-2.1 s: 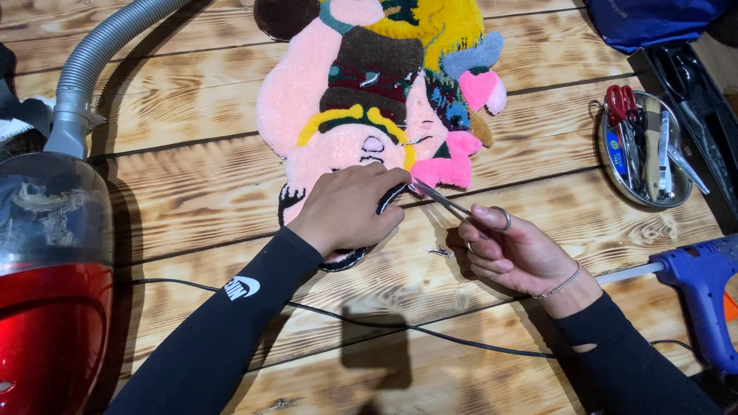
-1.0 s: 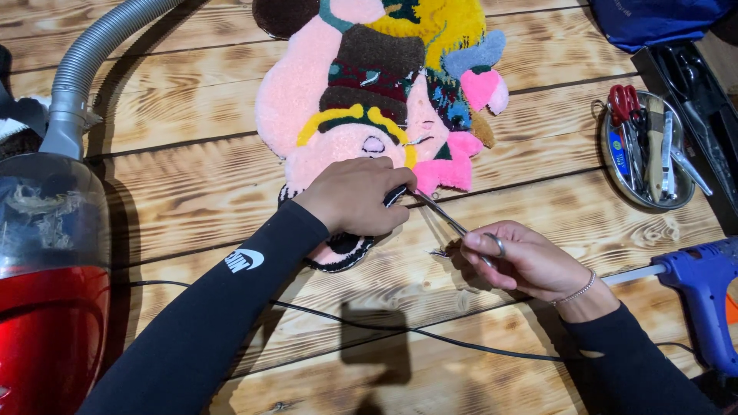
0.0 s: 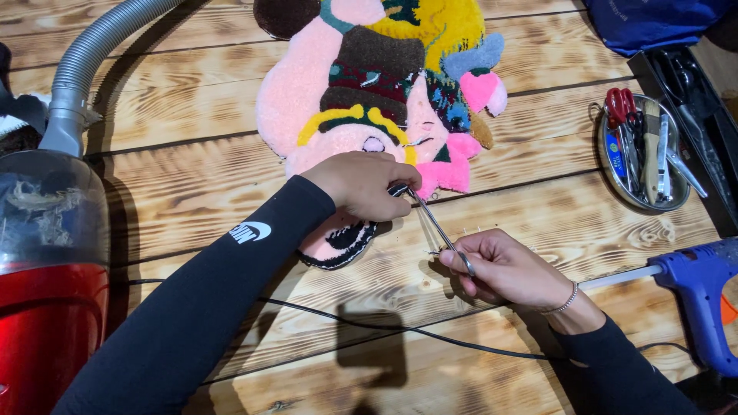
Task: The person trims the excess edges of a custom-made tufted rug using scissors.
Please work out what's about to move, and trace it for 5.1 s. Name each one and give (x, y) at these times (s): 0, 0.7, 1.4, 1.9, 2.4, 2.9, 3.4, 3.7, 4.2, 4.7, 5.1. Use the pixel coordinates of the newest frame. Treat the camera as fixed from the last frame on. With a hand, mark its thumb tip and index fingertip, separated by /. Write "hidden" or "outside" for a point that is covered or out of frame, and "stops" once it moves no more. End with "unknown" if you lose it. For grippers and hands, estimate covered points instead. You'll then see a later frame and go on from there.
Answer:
metal scissors: (441, 232) (430, 236) (425, 236) (440, 233) (438, 234) (438, 233) (433, 234) (438, 233) (443, 233) (435, 235) (431, 236)
right hand: (444, 257)/(461, 283) (428, 263)/(447, 295) (421, 260)/(433, 290) (444, 261)/(453, 287) (441, 262)/(452, 288) (446, 253)/(455, 283) (435, 256)/(447, 284) (445, 253)/(451, 281) (459, 252)/(465, 279) (440, 256)/(448, 283) (432, 258)/(441, 286)

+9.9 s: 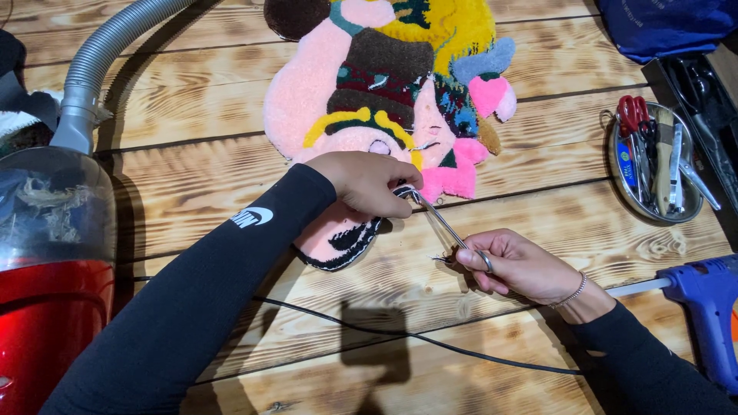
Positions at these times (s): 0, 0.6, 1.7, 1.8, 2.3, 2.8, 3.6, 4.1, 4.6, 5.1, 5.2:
left hand: (407, 214)/(417, 186) (405, 214)/(416, 186) (403, 215)/(415, 186) (403, 217)/(416, 186) (403, 214)/(415, 187) (401, 215)/(414, 188) (397, 216)/(412, 189) (394, 205)/(412, 188) (389, 202)/(411, 185) stops
right hand: (461, 254)/(462, 277) (470, 248)/(483, 274) (461, 257)/(465, 276) (462, 258)/(467, 278) (462, 254)/(463, 273) (463, 251)/(464, 271) (461, 253)/(466, 271) (464, 247)/(472, 267) (465, 243)/(472, 263) (459, 255)/(465, 274) (459, 254)/(467, 274)

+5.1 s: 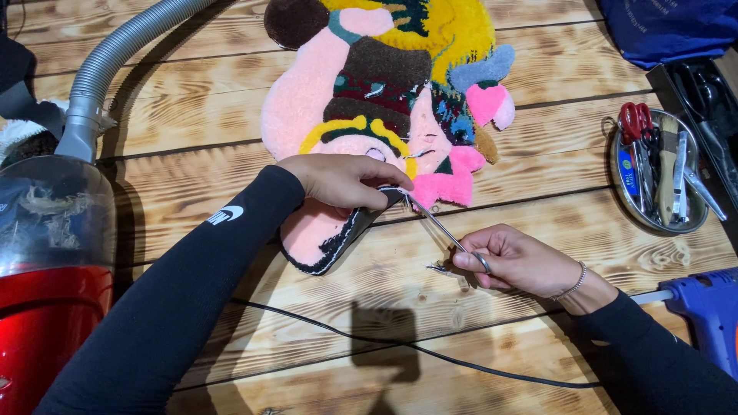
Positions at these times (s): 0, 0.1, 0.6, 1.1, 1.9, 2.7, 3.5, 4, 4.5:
metal scissors: (447, 234) (448, 234) (451, 232) (449, 233) (444, 235) (440, 235) (438, 235) (431, 239) (430, 240)
right hand: (457, 260)/(464, 279) (458, 259)/(466, 279) (466, 247)/(474, 270) (463, 245)/(472, 270) (455, 249)/(467, 275) (448, 253)/(447, 280) (448, 252)/(455, 280) (434, 254)/(448, 285) (432, 256)/(442, 284)

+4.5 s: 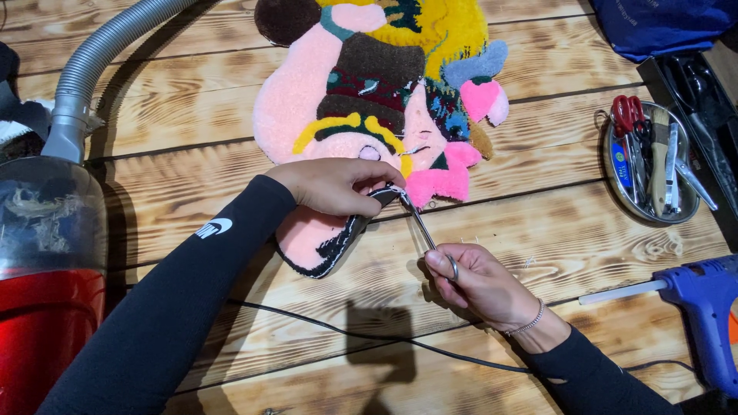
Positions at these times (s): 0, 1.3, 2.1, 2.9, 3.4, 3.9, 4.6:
metal scissors: (428, 237) (409, 241) (398, 241) (414, 244) stops
colorful tufted cartoon rug: (367, 113) (372, 122) (376, 123) stops
left hand: (378, 212)/(402, 188) (391, 217)/(414, 191) (394, 215)/(419, 188) (400, 217)/(425, 192) stops
right hand: (431, 253)/(441, 281) (403, 256)/(392, 284) (381, 245)/(370, 277) (395, 252)/(393, 282) (395, 255)/(394, 282) (398, 250)/(396, 282) (402, 252)/(398, 285)

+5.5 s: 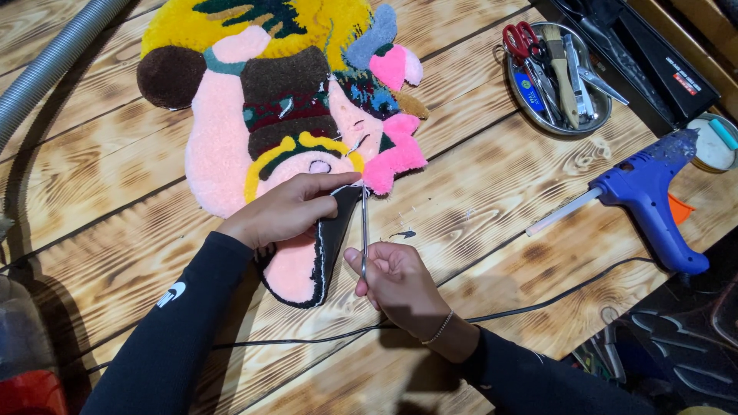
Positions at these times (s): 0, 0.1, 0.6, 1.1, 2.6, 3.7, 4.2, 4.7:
metal scissors: (364, 233) (364, 233) (374, 243) (380, 237) (397, 224) stops
colorful tufted cartoon rug: (289, 133) (289, 132) (289, 133) (281, 139) stops
right hand: (348, 253)/(358, 279) (350, 255)/(363, 282) (369, 262)/(385, 291) (377, 259)/(410, 285) (398, 246)/(430, 266) (407, 244)/(421, 265) (408, 245)/(415, 265) (399, 247)/(413, 268)

